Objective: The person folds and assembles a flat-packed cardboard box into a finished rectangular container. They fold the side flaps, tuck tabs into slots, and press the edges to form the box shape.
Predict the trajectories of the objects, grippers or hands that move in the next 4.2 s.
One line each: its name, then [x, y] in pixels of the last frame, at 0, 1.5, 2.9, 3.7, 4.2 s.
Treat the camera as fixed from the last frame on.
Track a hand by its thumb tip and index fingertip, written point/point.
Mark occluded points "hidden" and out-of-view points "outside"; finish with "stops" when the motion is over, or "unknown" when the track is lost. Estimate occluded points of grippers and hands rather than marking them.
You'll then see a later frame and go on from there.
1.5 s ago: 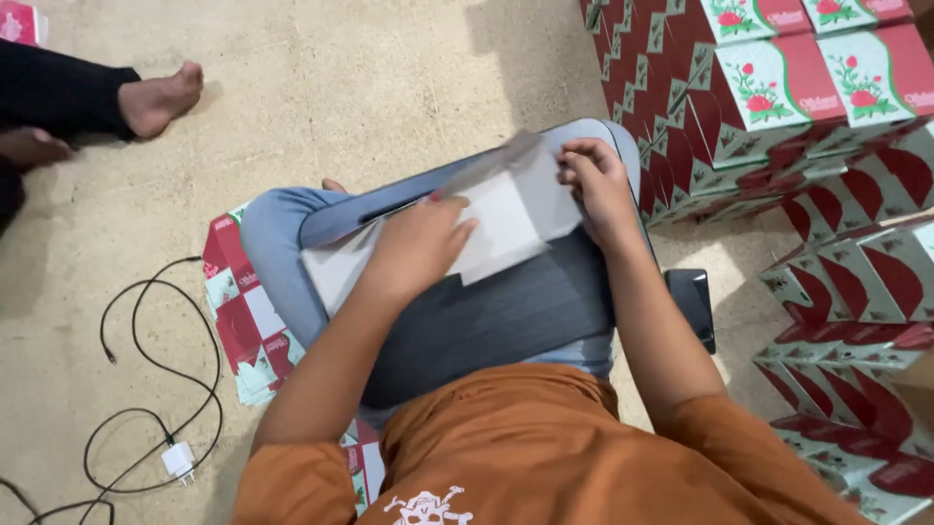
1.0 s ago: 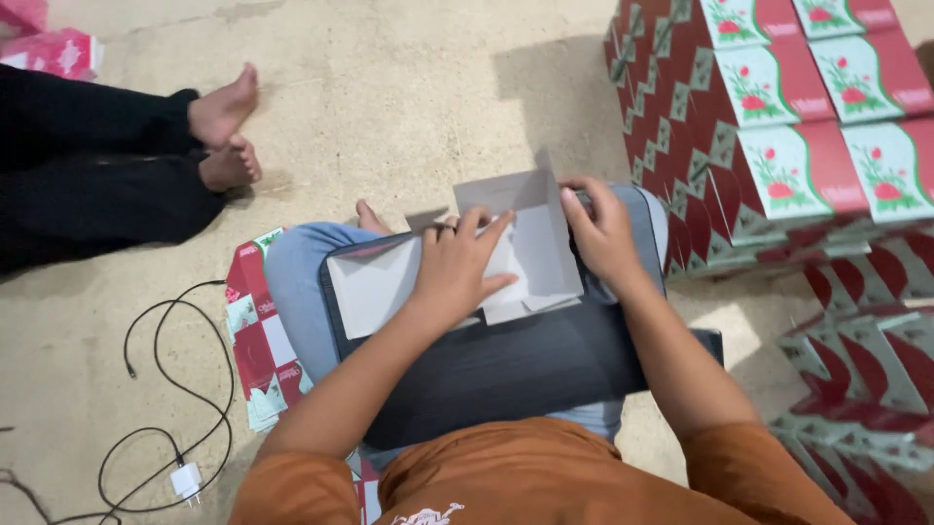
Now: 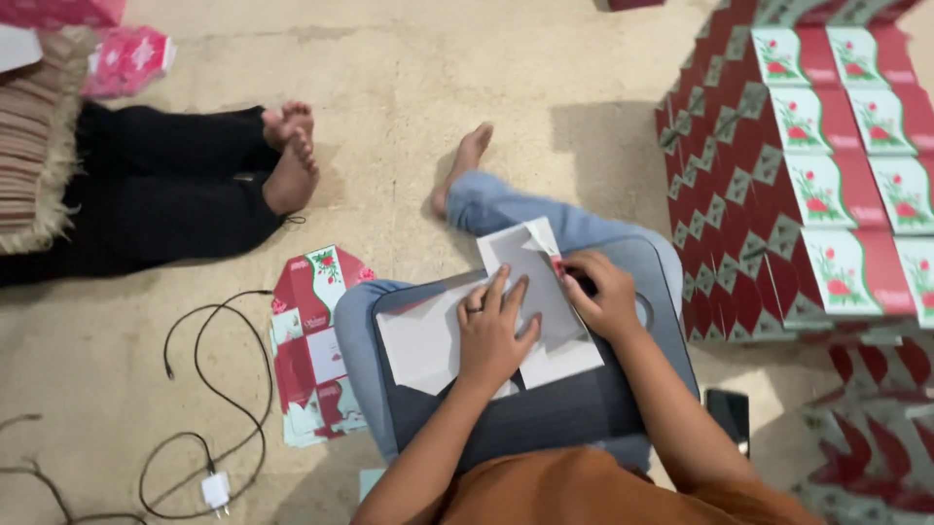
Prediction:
red and mint floral cardboard box blank: [504, 314] [518, 352] [509, 348] [502, 345] [510, 344]
left hand: [537, 315]/[525, 278] [564, 350]/[555, 309] [548, 349]/[534, 314] [560, 358]/[532, 307] [580, 379]/[571, 331]
right hand: [564, 275]/[561, 263] [595, 309]/[591, 296] [572, 302]/[569, 292] [557, 304]/[559, 293] [578, 303]/[570, 283]

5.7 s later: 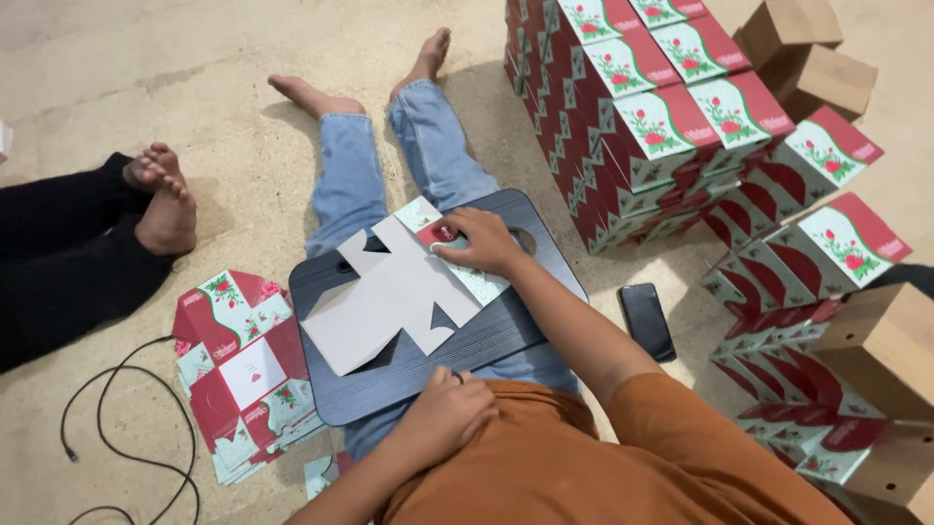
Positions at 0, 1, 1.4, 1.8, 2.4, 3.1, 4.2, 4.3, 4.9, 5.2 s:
red and mint floral cardboard box blank: [406, 284] [410, 281] [417, 257] [403, 271] [399, 264] [399, 277] [411, 292] [409, 293] [391, 299] [388, 293]
left hand: [496, 410]/[481, 413] [459, 258]/[456, 251] [477, 262]/[478, 242] [460, 266]/[458, 247] [472, 284]/[456, 248] [469, 300]/[458, 267] [466, 378]/[499, 329] [462, 377]/[495, 331] [409, 254]/[413, 232] [410, 252]/[406, 232]
right hand: [434, 247]/[436, 233] [448, 247]/[447, 233] [464, 233]/[457, 212] [446, 237]/[441, 222] [450, 215]/[444, 199] [447, 226]/[439, 210] [449, 230]/[450, 216] [445, 232]/[450, 217] [423, 228]/[424, 225] [419, 224]/[415, 222]

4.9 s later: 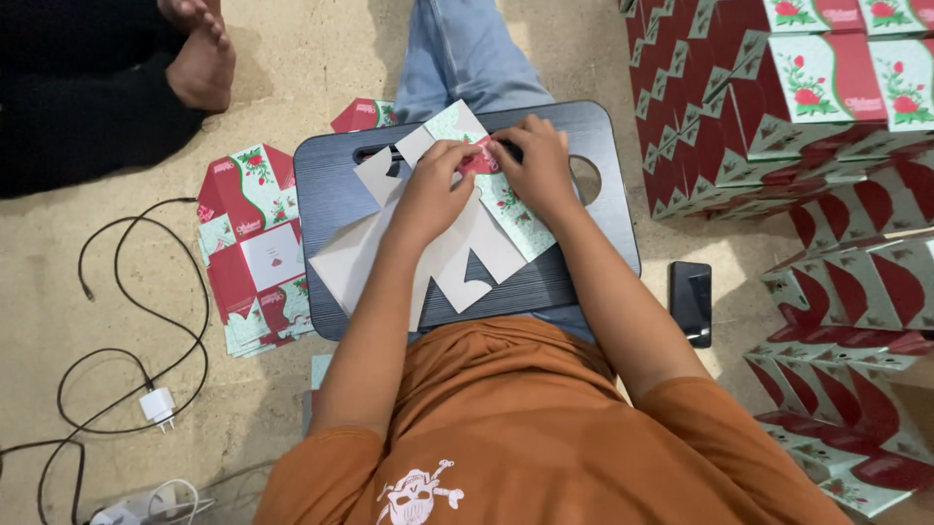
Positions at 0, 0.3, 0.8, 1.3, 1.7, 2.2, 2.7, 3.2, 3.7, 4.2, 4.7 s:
red and mint floral cardboard box blank: [438, 219] [436, 211] [449, 218] [455, 210] [452, 209] [451, 213] [454, 211] [454, 214] [454, 211] [454, 213] [457, 206]
left hand: [471, 173]/[482, 148] [472, 172]/[472, 147] [504, 190]/[490, 151] [513, 190]/[503, 153] [505, 180]/[504, 151] [501, 177]/[502, 151] [502, 183]/[504, 153] [501, 182]/[502, 153] [504, 182]/[504, 153] [500, 179]/[500, 144] [505, 175]/[492, 134]
right hand: [490, 147]/[491, 143] [487, 140]/[483, 138] [513, 168]/[510, 142] [508, 134]/[519, 134] [514, 152]/[518, 139] [504, 144]/[520, 139] [514, 165]/[522, 142] [509, 151]/[519, 138] [503, 133]/[526, 135] [522, 163]/[529, 144] [508, 133]/[533, 139]

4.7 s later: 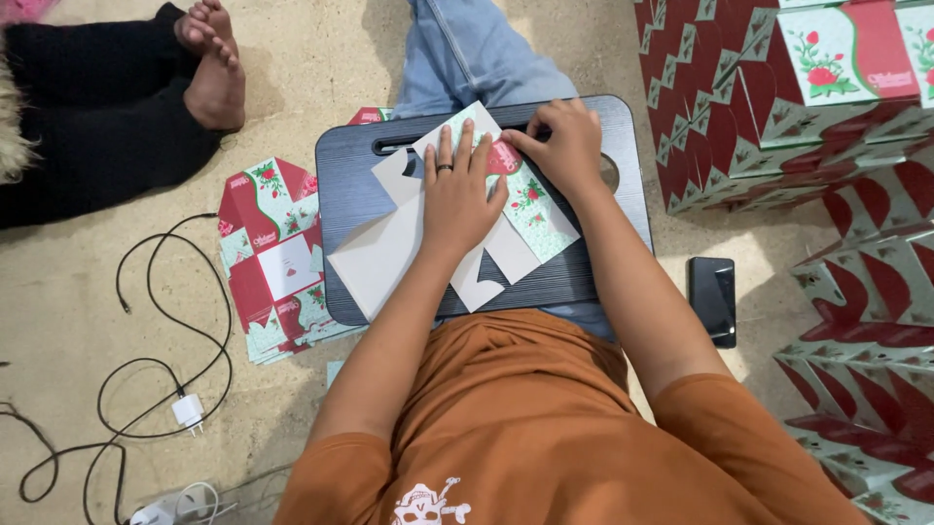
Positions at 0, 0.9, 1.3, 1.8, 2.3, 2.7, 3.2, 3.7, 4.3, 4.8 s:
red and mint floral cardboard box blank: [457, 211] [455, 217] [445, 240] [446, 249] [451, 223] [454, 238] [459, 228] [461, 225] [447, 229] [461, 201]
dark gray lap desk: [483, 210] [475, 215] [474, 231] [472, 235] [489, 218] [480, 249] [481, 234] [483, 228] [442, 230] [442, 230]
left hand: [502, 178]/[487, 137] [501, 148]/[477, 112] [483, 160]/[456, 131] [482, 162]/[455, 138] [513, 128]/[481, 94] [509, 163]/[478, 134] [511, 150]/[481, 124] [518, 153]/[502, 124] [486, 143]/[509, 99] [478, 199]/[480, 167]
right hand: [505, 135]/[531, 140] [518, 181]/[544, 165] [504, 193]/[521, 184] [542, 213]/[561, 195] [557, 198]/[593, 177] [550, 227]/[574, 211] [554, 189]/[587, 175] [524, 139]/[540, 142] [501, 142]/[529, 149] [523, 107]/[524, 119]

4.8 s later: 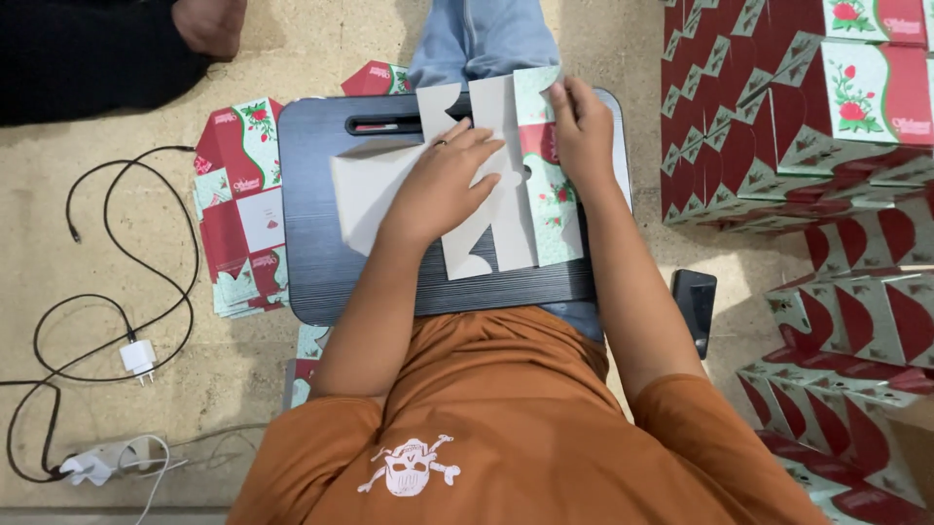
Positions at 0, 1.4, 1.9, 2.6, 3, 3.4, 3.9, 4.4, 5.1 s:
red and mint floral cardboard box blank: [474, 175] [485, 139] [490, 151] [491, 149] [488, 152] [496, 182] [489, 202] [490, 196] [502, 205]
left hand: [495, 176]/[501, 142] [549, 144]/[543, 101] [508, 141]/[530, 119] [494, 126]/[450, 58] [490, 136]/[472, 85] [518, 173]/[491, 117] [518, 161]/[485, 136] [508, 149]/[494, 101] [508, 163]/[496, 122]
right hand: [555, 88]/[552, 101] [589, 106]/[556, 68] [531, 124]/[524, 84] [509, 138]/[519, 106] [504, 146]/[515, 128] [539, 119]/[554, 100] [530, 173]/[549, 102] [520, 110]/[540, 96] [532, 160]/[547, 126]

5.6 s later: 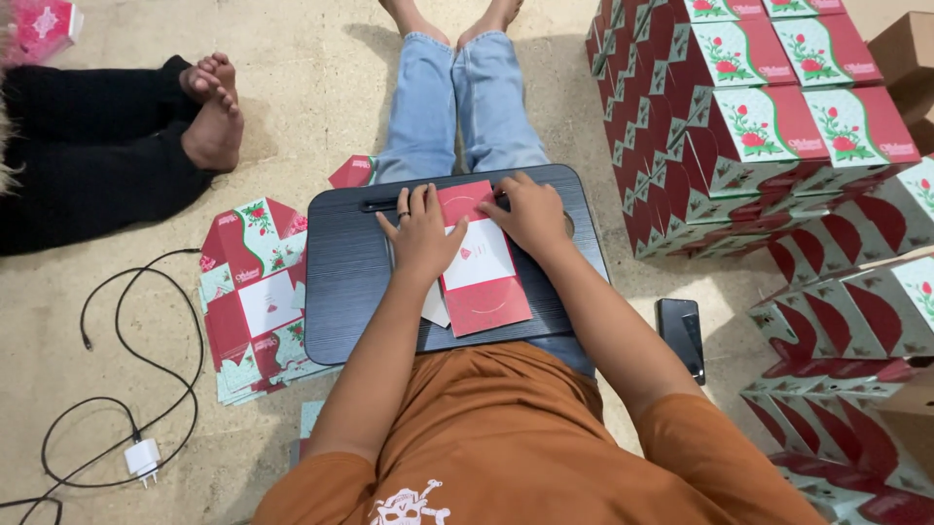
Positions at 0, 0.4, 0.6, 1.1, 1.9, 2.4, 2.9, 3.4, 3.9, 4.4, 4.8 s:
left hand: [462, 222]/[432, 191] [459, 219]/[435, 193] [456, 219]/[434, 195] [448, 203]/[434, 198] [430, 201]/[420, 192] [474, 230]/[483, 211] [490, 233]/[491, 212] [491, 235]/[491, 210] [488, 234]/[492, 209] [467, 223]/[478, 193] [468, 209]/[472, 180]
right hand: [483, 208]/[497, 197] [504, 216]/[523, 217] [511, 245]/[526, 220] [508, 241]/[530, 230] [485, 244]/[509, 220] [503, 236]/[508, 221] [496, 192]/[507, 198] [499, 206]/[516, 198] [512, 291]/[531, 275] [466, 226]/[501, 192] [465, 223]/[484, 191]

